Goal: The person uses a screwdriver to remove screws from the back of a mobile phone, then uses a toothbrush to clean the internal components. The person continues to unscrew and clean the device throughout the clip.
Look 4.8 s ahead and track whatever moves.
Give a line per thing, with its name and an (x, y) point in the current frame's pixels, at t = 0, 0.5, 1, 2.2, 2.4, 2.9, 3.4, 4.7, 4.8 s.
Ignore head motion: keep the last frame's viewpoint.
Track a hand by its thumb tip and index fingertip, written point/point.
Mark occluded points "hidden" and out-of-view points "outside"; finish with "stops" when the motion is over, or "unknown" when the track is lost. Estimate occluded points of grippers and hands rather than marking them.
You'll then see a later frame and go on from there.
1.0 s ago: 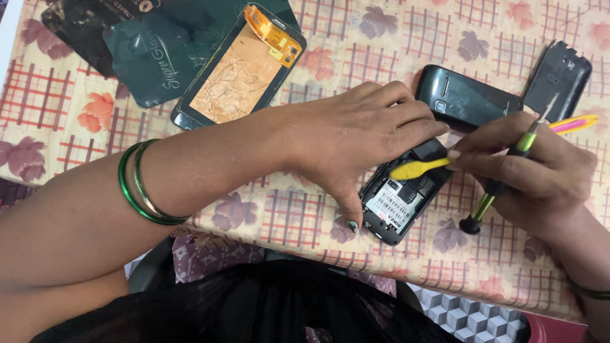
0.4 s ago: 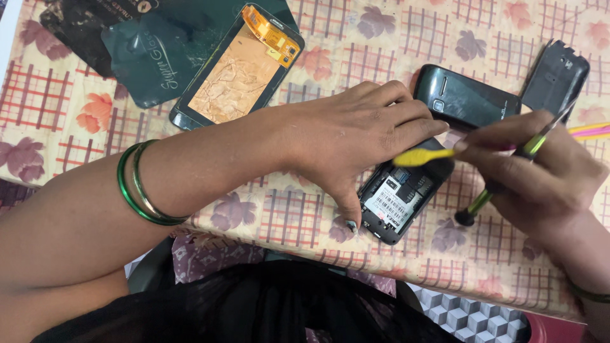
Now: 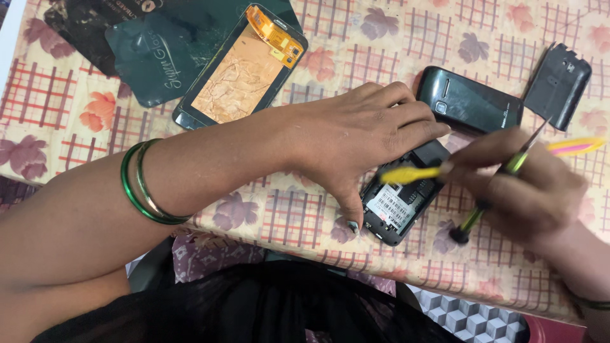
yellow and pink toothbrush: (488, 164) (480, 168) (483, 161) (501, 152) (510, 166) (514, 160) (503, 156) (494, 156) (501, 153)
green and black screwdriver: (498, 183) (492, 187) (499, 177) (522, 175) (532, 182) (529, 168) (513, 170) (503, 177) (509, 176)
black phone with open battery compartment: (404, 191) (406, 191) (403, 192) (406, 192) (406, 193) (406, 193) (408, 194) (389, 188) (389, 189)
left hand: (341, 228)/(445, 126) (342, 228)/(446, 129) (343, 229)/(441, 134) (342, 228)/(444, 129) (342, 230)/(440, 130) (341, 231)/(440, 130) (344, 231)/(442, 133) (320, 215)/(432, 135) (320, 215)/(431, 136)
right hand: (446, 171)/(451, 171) (440, 181)/(444, 179) (440, 175)/(445, 176) (462, 181)/(471, 156) (470, 182)/(488, 170) (470, 182)/(486, 161) (460, 180)/(479, 162) (470, 197)/(472, 179) (470, 193)/(473, 177)

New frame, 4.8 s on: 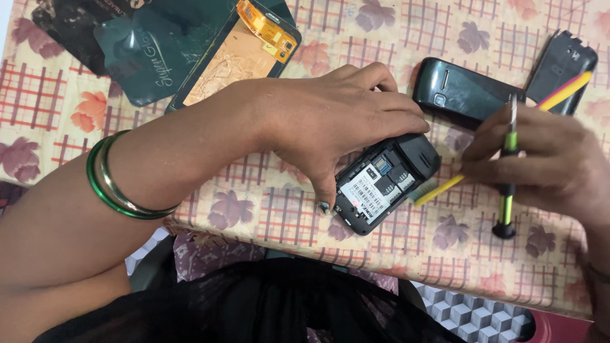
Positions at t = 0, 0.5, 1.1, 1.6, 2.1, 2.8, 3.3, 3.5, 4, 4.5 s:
yellow and pink toothbrush: (500, 146) (506, 149) (506, 153) (505, 155) (496, 161) (468, 179) (488, 167) (483, 178) (476, 187) (484, 191)
green and black screwdriver: (508, 169) (510, 171) (509, 175) (502, 178) (495, 179) (472, 208) (490, 189) (483, 203) (466, 225) (471, 227)
black phone with open battery compartment: (385, 184) (386, 184) (386, 185) (387, 184) (388, 182) (389, 181) (392, 179) (393, 179) stops
left hand: (316, 211)/(427, 129) (316, 213)/(426, 127) (315, 213)/(427, 126) (319, 212)/(427, 128) (326, 211)/(426, 123) (325, 213)/(429, 123) (332, 214)/(427, 122) (335, 216)/(421, 124) (339, 219)/(424, 123) (343, 212)/(425, 120)
right hand: (469, 186)/(472, 170) (467, 184)/(465, 170) (458, 193)/(466, 182) (456, 198)/(463, 182) (458, 200)/(458, 183) (434, 206)/(448, 203) (438, 213)/(442, 203) (438, 217)/(446, 206) (419, 216)/(422, 208) (422, 226)/(427, 218)

